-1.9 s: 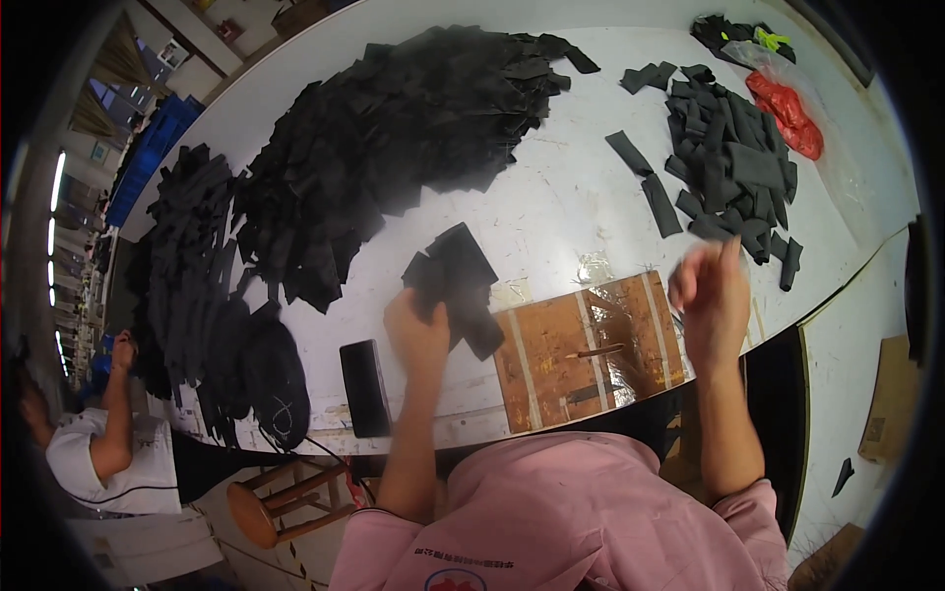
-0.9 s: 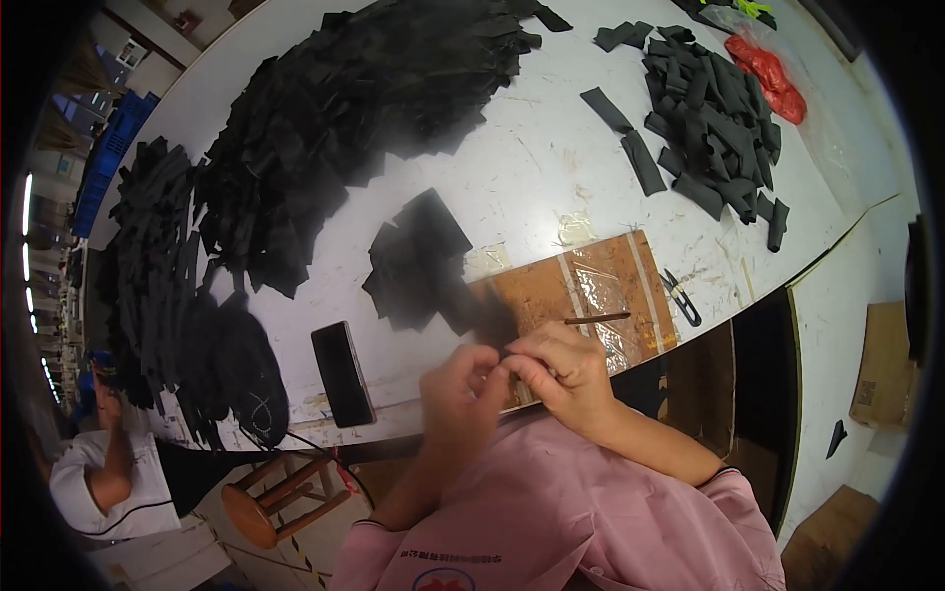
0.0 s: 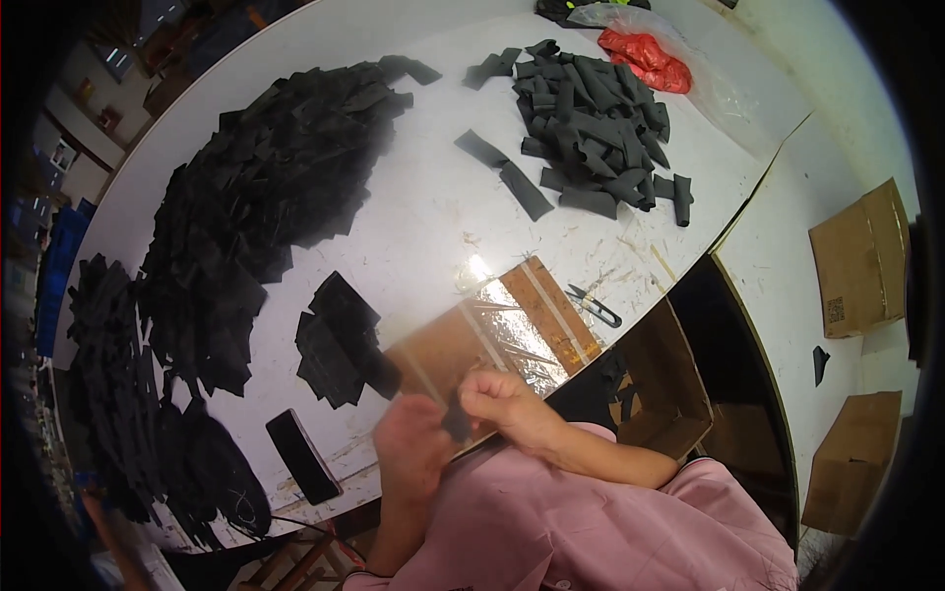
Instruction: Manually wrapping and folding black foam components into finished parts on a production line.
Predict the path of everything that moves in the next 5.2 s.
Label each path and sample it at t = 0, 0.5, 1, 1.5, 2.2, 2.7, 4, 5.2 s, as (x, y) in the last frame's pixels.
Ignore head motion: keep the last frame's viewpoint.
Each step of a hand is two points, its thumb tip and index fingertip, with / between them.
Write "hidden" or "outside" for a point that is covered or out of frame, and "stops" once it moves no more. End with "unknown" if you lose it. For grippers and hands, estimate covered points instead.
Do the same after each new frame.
black foam sleeve: (456, 418) (486, 408) (476, 371) (476, 365) (467, 362) (489, 361) (465, 367) hidden
left hand: (440, 434)/(427, 404) (477, 408)/(464, 392) (444, 365)/(461, 331) (449, 364)/(451, 334) (498, 362)/(492, 351) (507, 363)/(504, 355) (434, 365)/(434, 361) (274, 340)/(277, 339)
right hand: (460, 395)/(462, 410) (494, 396)/(503, 387) (487, 340)/(488, 358) (481, 336)/(487, 355) (495, 369)/(501, 357) (486, 375)/(489, 363) (475, 380)/(494, 363) (423, 405)/(433, 409)

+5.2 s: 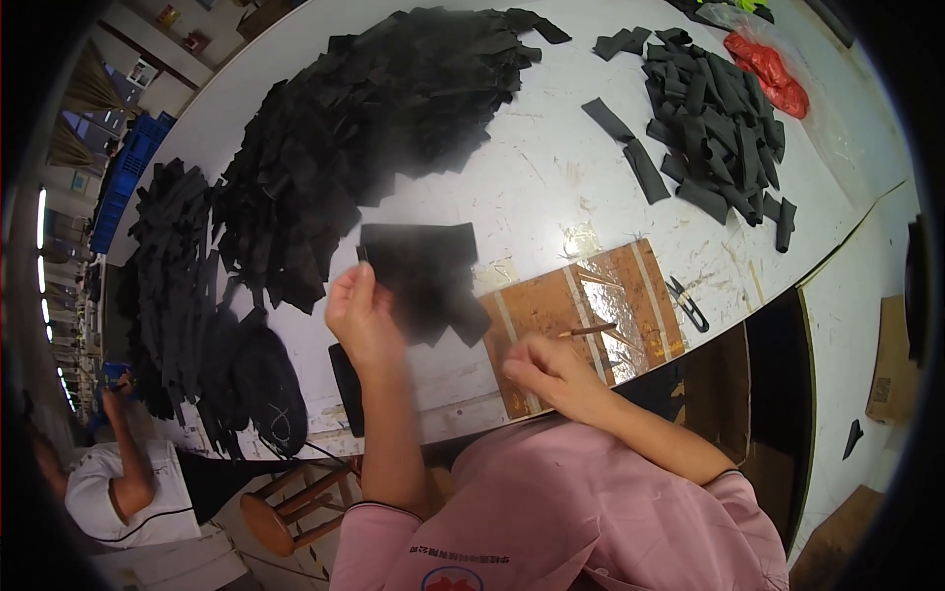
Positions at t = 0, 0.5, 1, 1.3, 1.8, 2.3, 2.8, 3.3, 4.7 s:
black foam sleeve: (418, 247) (497, 321) (501, 331) (502, 341) (506, 357) (526, 338) (558, 397) (584, 455) (542, 325)
black foam sleeve: hidden (501, 305) (493, 317) (492, 319) (528, 266) stops
left hand: (363, 267)/(366, 267) (448, 332)/(447, 327) (499, 336)/(496, 339) (490, 341)/(489, 341) (498, 365)/(497, 362) (499, 363)/(486, 339) (547, 431)/(544, 382) (588, 430)/(593, 354) (530, 336)/(526, 328)
right hand: (509, 364)/(514, 370) (497, 333)/(502, 335) (512, 355)/(524, 347) (514, 361)/(522, 345) (513, 368)/(514, 353) (526, 376)/(529, 382) (567, 391)/(570, 391) (615, 414)/(621, 409) (576, 350)/(602, 318)

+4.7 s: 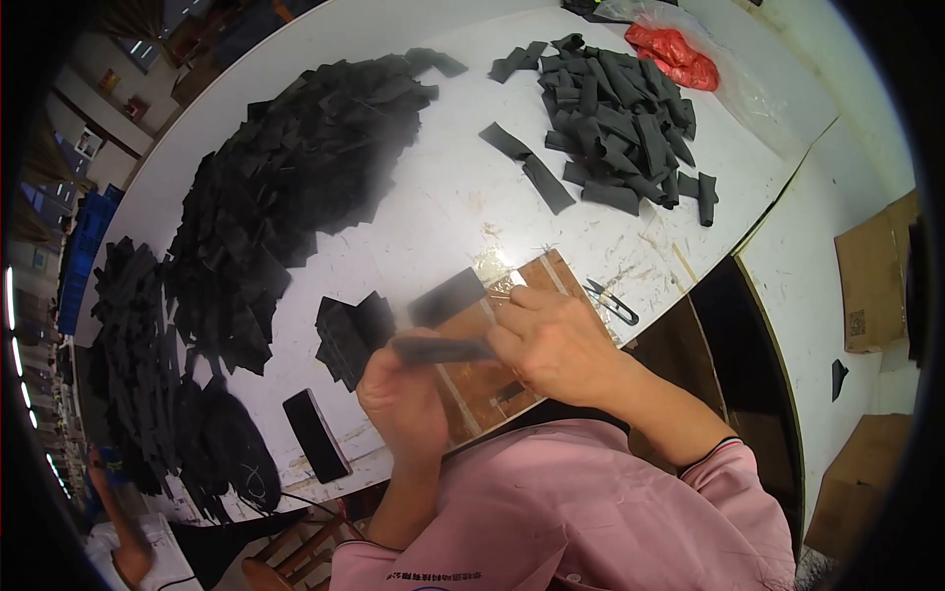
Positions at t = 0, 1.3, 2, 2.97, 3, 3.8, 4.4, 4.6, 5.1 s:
black foam sleeve: (443, 350) (528, 255) hidden hidden hidden hidden hidden hidden hidden
black foam sleeve: (446, 297) (446, 297) (456, 381) (452, 378) (454, 371) (473, 401) (488, 387) (492, 392) (479, 344)
left hand: (429, 362)/(426, 355) (429, 288)/(420, 277) (419, 383)/(416, 374) (450, 394)/(445, 391) (452, 392)/(445, 387) (464, 424)/(454, 395) (466, 392)/(466, 378) (471, 394)/(460, 382) (452, 341)/(477, 309)
right hand: (483, 367)/(504, 333) (496, 296)/(505, 313) (459, 403)/(470, 380) (472, 396)/(472, 383) (476, 392)/(475, 380) (483, 393)/(484, 404) (492, 393)/(499, 390) (499, 390)/(504, 389) (491, 315)/(501, 335)

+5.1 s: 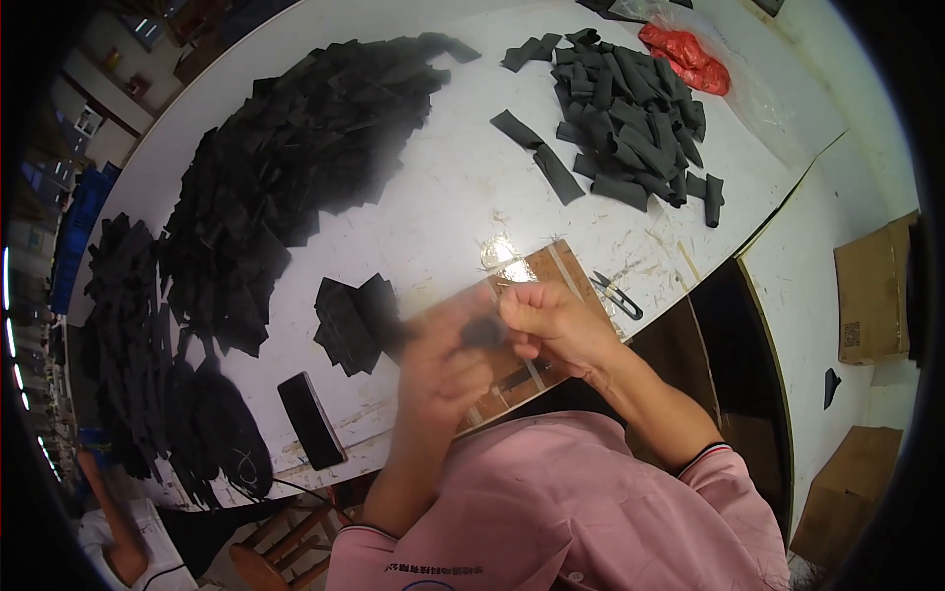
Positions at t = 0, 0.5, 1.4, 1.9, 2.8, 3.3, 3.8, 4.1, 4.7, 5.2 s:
black foam sleeve: (483, 332) (487, 344) (469, 338) (503, 331) (510, 333) (499, 337) (490, 321) (629, 78) hidden hidden
black foam sleeve: hidden hidden hidden hidden hidden hidden hidden (339, 301) (417, 373) (431, 356)
left hand: (460, 328)/(486, 296) (464, 334)/(472, 311) (468, 338)/(469, 328) (518, 336)/(513, 329) (498, 341)/(496, 327) (479, 336)/(483, 325) (465, 319)/(474, 302) (350, 315)/(325, 311) (404, 365)/(408, 365) (421, 405)/(419, 392)
right hand: (501, 303)/(509, 324) (491, 313)/(499, 334) (503, 346)/(514, 325) (498, 353)/(509, 339) (498, 352)/(515, 342) (500, 356)/(523, 336) (507, 343)/(533, 343) (615, 176)/(573, 226) (426, 351)/(414, 362) (434, 334)/(422, 339)

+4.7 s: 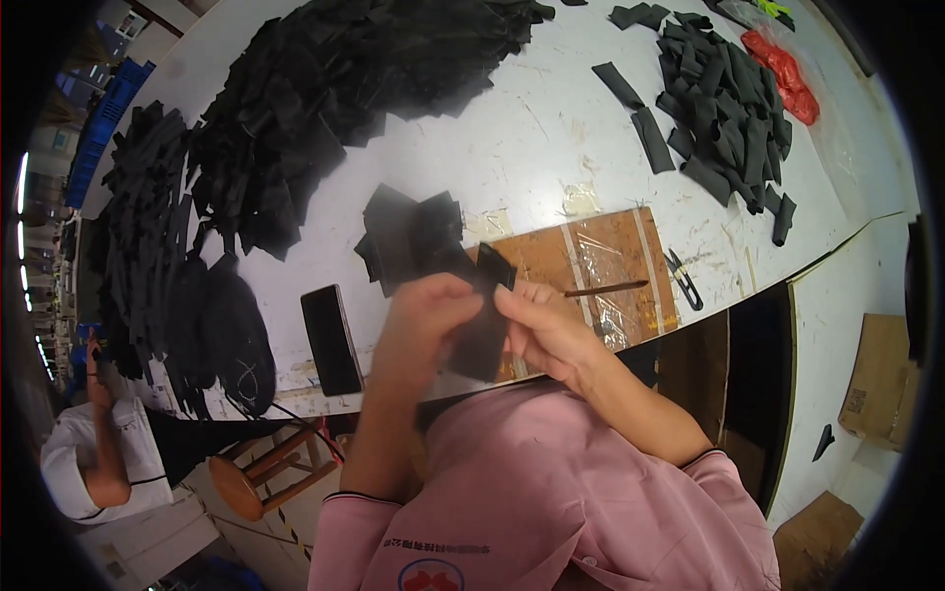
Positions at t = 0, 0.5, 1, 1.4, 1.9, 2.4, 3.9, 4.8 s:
black foam sleeve: (483, 313) (503, 297) (506, 297) (491, 340) (466, 290) (484, 315) (568, 271) (558, 299)
left hand: (472, 301)/(475, 302) (481, 350)/(480, 335) (487, 345)/(484, 341) (479, 350)/(474, 348) (473, 321)/(465, 318) (467, 321)/(457, 298) (537, 251)/(560, 224) (540, 266)/(561, 235)
right hand: (501, 290)/(480, 299) (512, 273)/(494, 276) (513, 271)/(494, 277) (493, 328)/(504, 333) (503, 325)/(503, 313) (500, 321)/(499, 329) (597, 248)/(592, 275) (591, 262)/(588, 284)

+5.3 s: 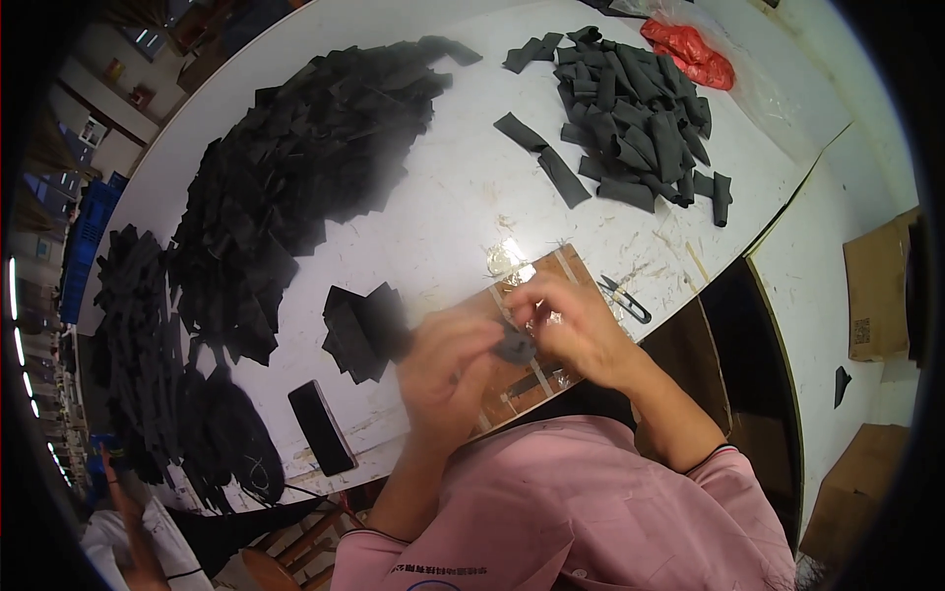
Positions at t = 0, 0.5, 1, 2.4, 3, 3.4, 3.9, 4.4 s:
black foam sleeve: (512, 344) (491, 360) (504, 338) (518, 357) (514, 346) (490, 353) (496, 350) (512, 342)
left hand: (497, 350)/(491, 340) (468, 342)/(471, 338) (485, 332)/(483, 332) (497, 352)/(505, 335) (510, 352)/(510, 333) (465, 357)/(460, 339) (487, 351)/(481, 333) (477, 343)/(471, 334)
right hand: (515, 327)/(516, 313) (498, 364)/(529, 345) (498, 362)/(521, 350) (513, 361)/(519, 349) (504, 358)/(516, 351) (506, 358)/(520, 336) (509, 364)/(525, 346) (511, 357)/(533, 351)

